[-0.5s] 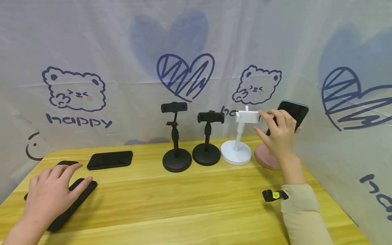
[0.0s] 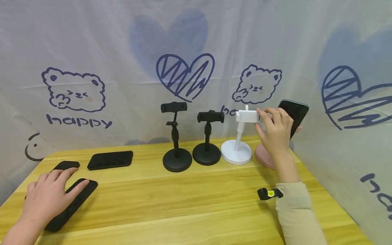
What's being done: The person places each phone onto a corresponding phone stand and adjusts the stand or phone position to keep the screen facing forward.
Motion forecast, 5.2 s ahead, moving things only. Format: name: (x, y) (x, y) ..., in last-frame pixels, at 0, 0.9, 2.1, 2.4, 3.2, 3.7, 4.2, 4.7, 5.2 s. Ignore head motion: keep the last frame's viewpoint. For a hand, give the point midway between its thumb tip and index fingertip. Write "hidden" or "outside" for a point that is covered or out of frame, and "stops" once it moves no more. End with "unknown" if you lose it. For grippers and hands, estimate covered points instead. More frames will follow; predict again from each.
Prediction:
black smartphone: (73, 204) (68, 208) (66, 208) (66, 208) (65, 206) (57, 197) (57, 193) stops
left hand: (87, 172) (93, 180) (95, 181) (95, 182) (92, 180) (97, 172) (98, 169) (99, 167) (100, 166)

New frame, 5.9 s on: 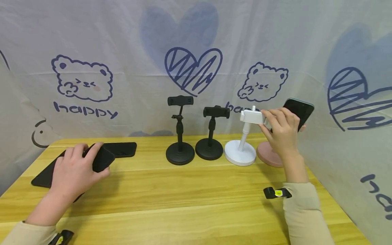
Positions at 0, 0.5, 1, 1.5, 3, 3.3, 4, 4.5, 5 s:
black smartphone: (86, 170) (93, 169) (104, 168) (121, 162) (177, 134) (185, 129) (208, 124) (218, 125) (231, 124)
left hand: (109, 155) (115, 152) (123, 152) (139, 148) (188, 119) (195, 115) (214, 108) (222, 104) (233, 104)

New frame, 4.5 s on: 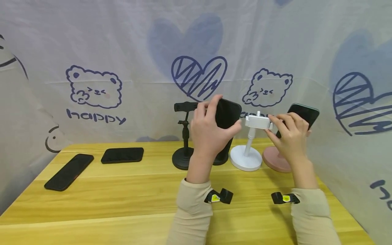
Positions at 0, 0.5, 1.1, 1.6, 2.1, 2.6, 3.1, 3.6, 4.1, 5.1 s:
black smartphone: (223, 129) (236, 128) (251, 127) (257, 128) (264, 130) (264, 128) stops
white phone stand: (250, 142) (250, 142) (251, 159) (253, 161) (255, 162) (255, 161) (256, 160) stops
left hand: (227, 109) (238, 109) (253, 110) (258, 113) (266, 117) (266, 115) (267, 113) (266, 110) (266, 111) (263, 109)
right hand: (263, 123) (264, 123) (264, 122) (266, 123) (269, 124) (269, 124) (269, 125) (271, 126) (269, 125) (266, 126)

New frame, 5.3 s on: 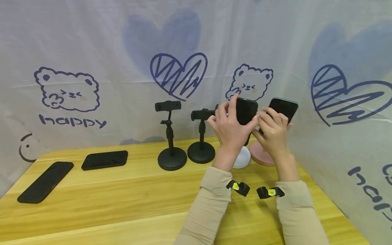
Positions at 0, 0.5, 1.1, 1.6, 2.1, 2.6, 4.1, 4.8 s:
white phone stand: (243, 154) (242, 154) (239, 152) (239, 152) (237, 151) stops
left hand: (243, 105) (242, 105) (239, 104) (239, 105) (240, 106) (238, 107) (238, 108) (235, 108)

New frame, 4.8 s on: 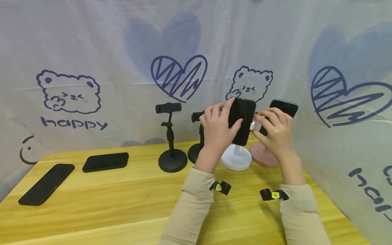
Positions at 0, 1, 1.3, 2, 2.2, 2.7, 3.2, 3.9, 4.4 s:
left hand: (235, 110) (220, 130) (210, 136) (184, 147) (176, 149) (155, 143) (139, 137) (128, 138) (121, 139)
right hand: (250, 121) (257, 117) (257, 116) (244, 117) (240, 119) (229, 124) (222, 128) (221, 127) (213, 125)

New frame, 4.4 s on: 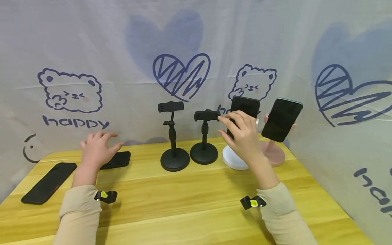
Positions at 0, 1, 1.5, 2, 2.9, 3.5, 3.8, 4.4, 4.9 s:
left hand: (122, 138) (122, 145) (125, 150) (128, 154) (126, 155) stops
right hand: (216, 124) (211, 114) stops

